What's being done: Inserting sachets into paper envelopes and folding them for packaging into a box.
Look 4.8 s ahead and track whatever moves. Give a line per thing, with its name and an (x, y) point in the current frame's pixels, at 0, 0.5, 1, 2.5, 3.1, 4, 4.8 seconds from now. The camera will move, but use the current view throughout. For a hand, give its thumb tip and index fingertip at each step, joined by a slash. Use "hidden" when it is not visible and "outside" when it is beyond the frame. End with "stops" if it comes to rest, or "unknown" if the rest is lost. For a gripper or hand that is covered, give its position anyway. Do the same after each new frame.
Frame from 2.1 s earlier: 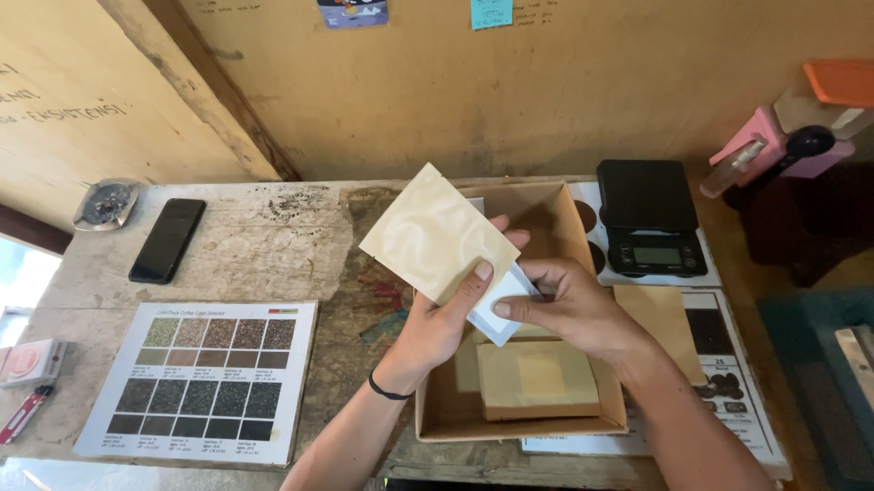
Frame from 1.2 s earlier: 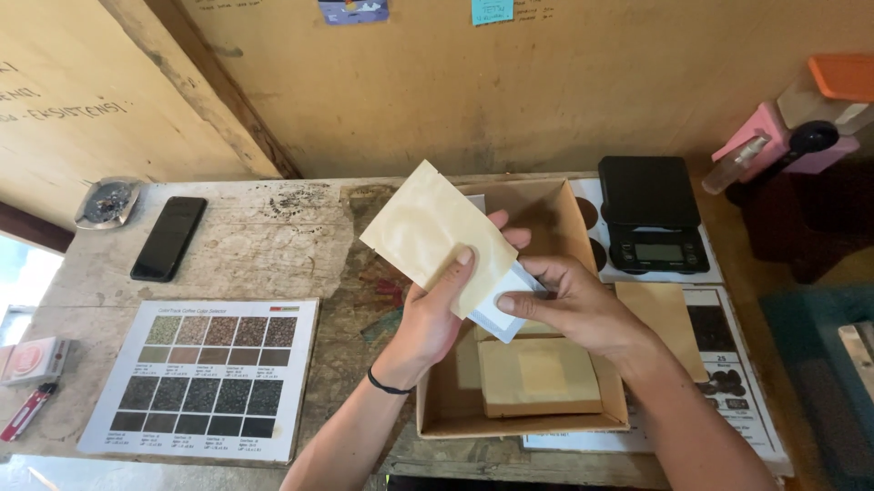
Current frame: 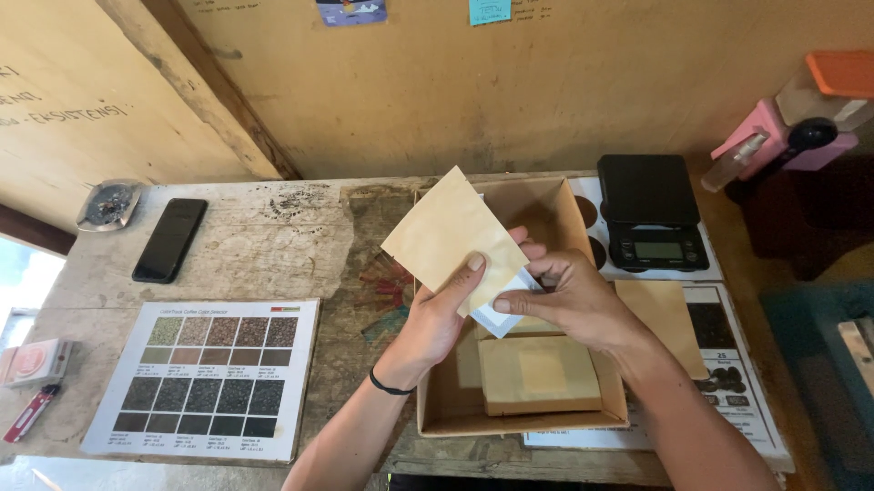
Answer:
tan paper envelope: (456, 241) (456, 241) (456, 247) (472, 230) (487, 202) (475, 199) (476, 211)
white and grey sachet: (501, 296) (502, 295) (515, 287) (543, 229) (557, 220) (540, 229) (541, 238)
left hand: (483, 258)/(518, 224) (479, 255)/(520, 222) (500, 261)/(517, 226) (462, 230)/(468, 230) (485, 246)/(489, 238) (492, 254)/(489, 247) (497, 262)/(502, 274)
right hand: (488, 310)/(489, 296) (487, 302)/(492, 286) (492, 285)/(502, 281) (543, 223)/(542, 215) (551, 212)/(556, 204) (534, 233)/(543, 226) (529, 232)/(537, 232)

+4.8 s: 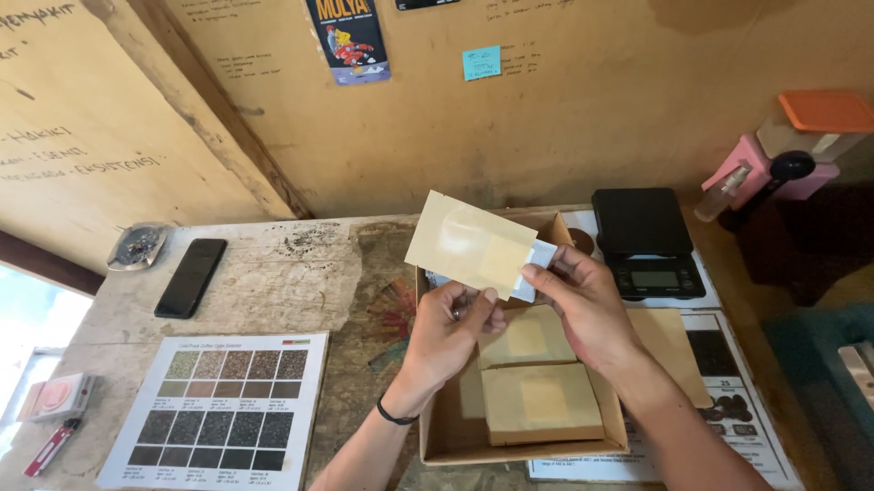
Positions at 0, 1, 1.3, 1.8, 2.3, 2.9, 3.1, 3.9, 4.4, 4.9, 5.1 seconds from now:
tan paper envelope: (471, 245) (467, 242) (469, 245) (469, 247) (472, 247) (481, 249) (488, 259) (501, 326) stops
white and grey sachet: (531, 269) (524, 263) (526, 264) (527, 264) (532, 259) (541, 255) (546, 257) (505, 280) hidden hidden hidden
left hand: (492, 293)/(497, 304) (488, 286)/(496, 297) (492, 292)/(498, 300) (492, 293)/(499, 301) (496, 294)/(503, 302) (507, 299)/(513, 316) (505, 306)/(502, 319) (487, 286)/(493, 287) (475, 282)/(484, 290) stops
right hand: (519, 264)/(527, 264) (523, 267)/(519, 264) (521, 271)/(516, 266) (519, 272)/(513, 263) (520, 277)/(514, 272) (533, 269)/(528, 264) (537, 274)/(536, 269) (523, 297)/(510, 286) (507, 315)/(507, 294) (497, 330)/(501, 317) (496, 332)/(496, 313)

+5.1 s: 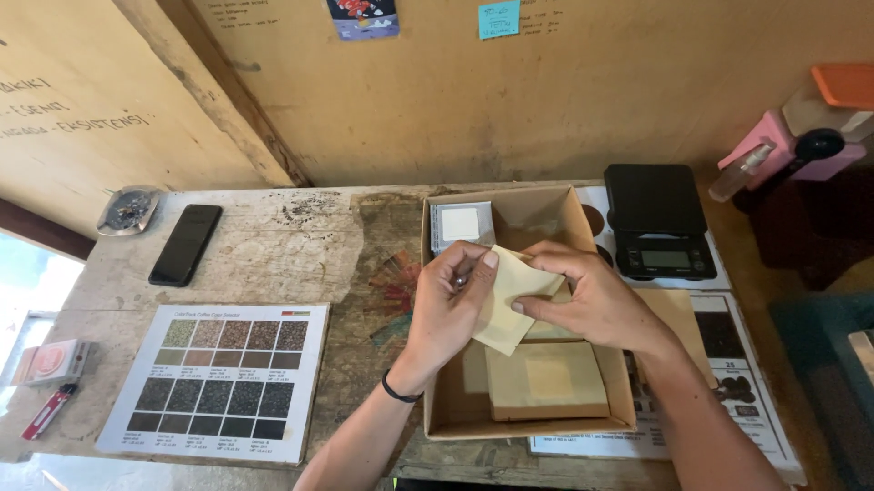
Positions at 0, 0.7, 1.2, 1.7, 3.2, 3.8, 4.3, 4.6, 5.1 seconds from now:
tan paper envelope: (512, 299) (526, 280) (507, 268) (523, 266) (530, 281) (539, 277) (537, 279) (540, 270) (528, 247)
left hand: (492, 253)/(501, 262) (521, 283)/(508, 247) (497, 257)/(457, 223) (511, 262)/(505, 253) (511, 264)/(516, 269) (482, 244)/(501, 230) (519, 278)/(514, 267) (526, 285)/(522, 280) (506, 261)/(506, 264)
right hand: (508, 309)/(509, 290) (525, 290)/(522, 247) (521, 295)/(522, 267) (521, 281)/(521, 260) (531, 264)/(544, 278) (536, 256)/(552, 269) (530, 259)/(549, 278) (537, 249)/(546, 261) (524, 261)/(524, 251)

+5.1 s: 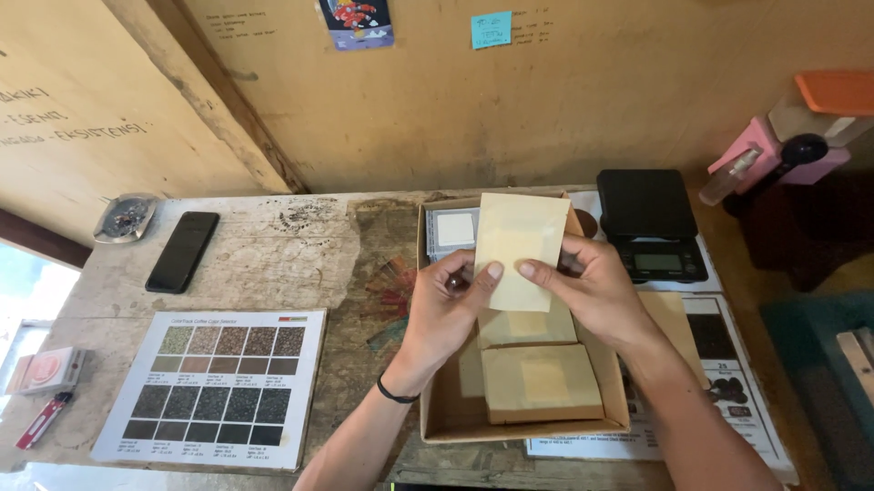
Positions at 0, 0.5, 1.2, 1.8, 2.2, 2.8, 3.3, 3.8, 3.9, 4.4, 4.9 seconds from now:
tan paper envelope: (520, 251) (511, 245) (519, 248) (517, 245) (519, 249) (519, 259) (516, 273) (508, 253) (509, 251) (497, 262) (488, 265)
left hand: (499, 265)/(500, 268) (511, 272)/(506, 264) (499, 261)/(501, 264) (516, 270)/(513, 262) (500, 266)/(499, 262) (503, 273)/(502, 261) (513, 280)/(512, 265) (507, 272)/(502, 264) (506, 267)/(503, 263) (489, 259)/(487, 247) (487, 257)/(477, 246)
right hand: (516, 265)/(517, 255) (511, 279)/(506, 251) (517, 270)/(521, 265) (514, 269)/(513, 253) (518, 278)/(521, 257) (512, 287)/(522, 267) (506, 295)/(506, 277) (505, 284)/(505, 276) (505, 281)/(505, 273) (538, 251)/(535, 223) (522, 293)/(513, 273)

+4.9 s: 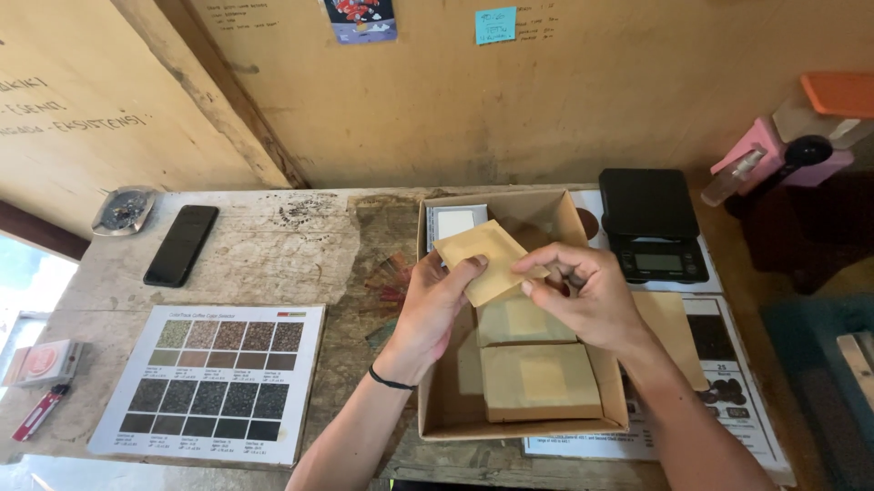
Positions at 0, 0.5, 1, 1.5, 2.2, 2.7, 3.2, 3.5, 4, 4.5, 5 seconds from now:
tan paper envelope: (489, 263) (491, 268) (493, 272) (501, 246) (522, 257) (508, 250) (504, 260) (504, 270) (513, 273) (502, 266) (500, 255)
left hand: (488, 255)/(478, 244) (487, 259)/(477, 247) (494, 265)/(474, 247) (500, 254)/(503, 251) (524, 281)/(517, 265) (510, 270)/(506, 256) (504, 261)/(500, 251) (493, 258)/(492, 255) (487, 262)/(482, 275) (478, 253)/(479, 262) (496, 251)/(495, 253)
right hand: (523, 291)/(514, 272) (513, 303)/(515, 278) (518, 285)/(515, 276) (510, 281)/(508, 260) (519, 264)/(520, 250) (506, 281)/(505, 258) (502, 295)/(505, 269) (508, 282)/(518, 274) (507, 274)/(521, 274) (512, 295)/(521, 272) (523, 249)/(517, 235)

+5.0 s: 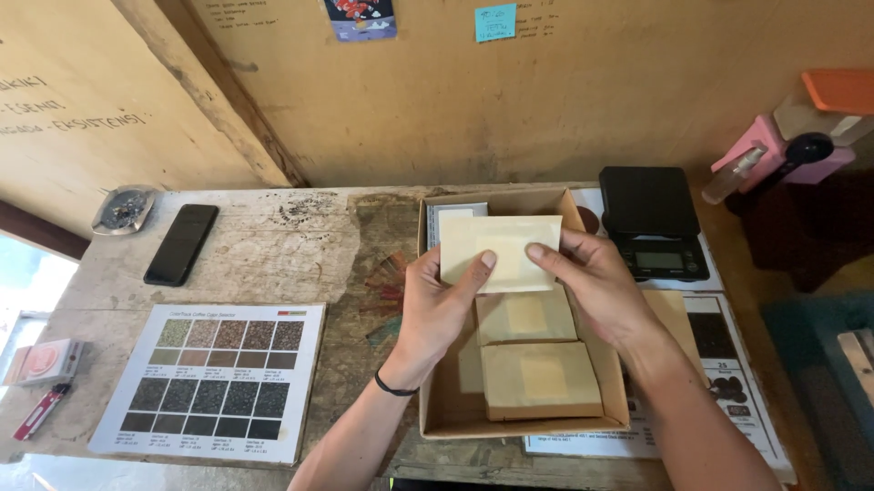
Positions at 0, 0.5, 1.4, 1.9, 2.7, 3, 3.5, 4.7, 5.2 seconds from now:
tan paper envelope: (500, 254) (501, 255) (508, 262) (513, 295) (525, 313) stops
left hand: (496, 250)/(495, 252) (484, 244)/(486, 252) (495, 251)/(495, 256) (488, 280)/(484, 246) (492, 321)/(499, 287) (501, 338)/(505, 301) (494, 332)/(497, 296) (499, 333)/(502, 308) (510, 344)/(509, 315)
right hand: (523, 248)/(517, 234) (520, 256)/(520, 241) (523, 256)/(525, 233) (514, 278)/(516, 246) (538, 295)/(531, 289) (532, 329)/(531, 307) (537, 331)/(549, 307) (540, 337)/(542, 309) (536, 341)/(539, 311)

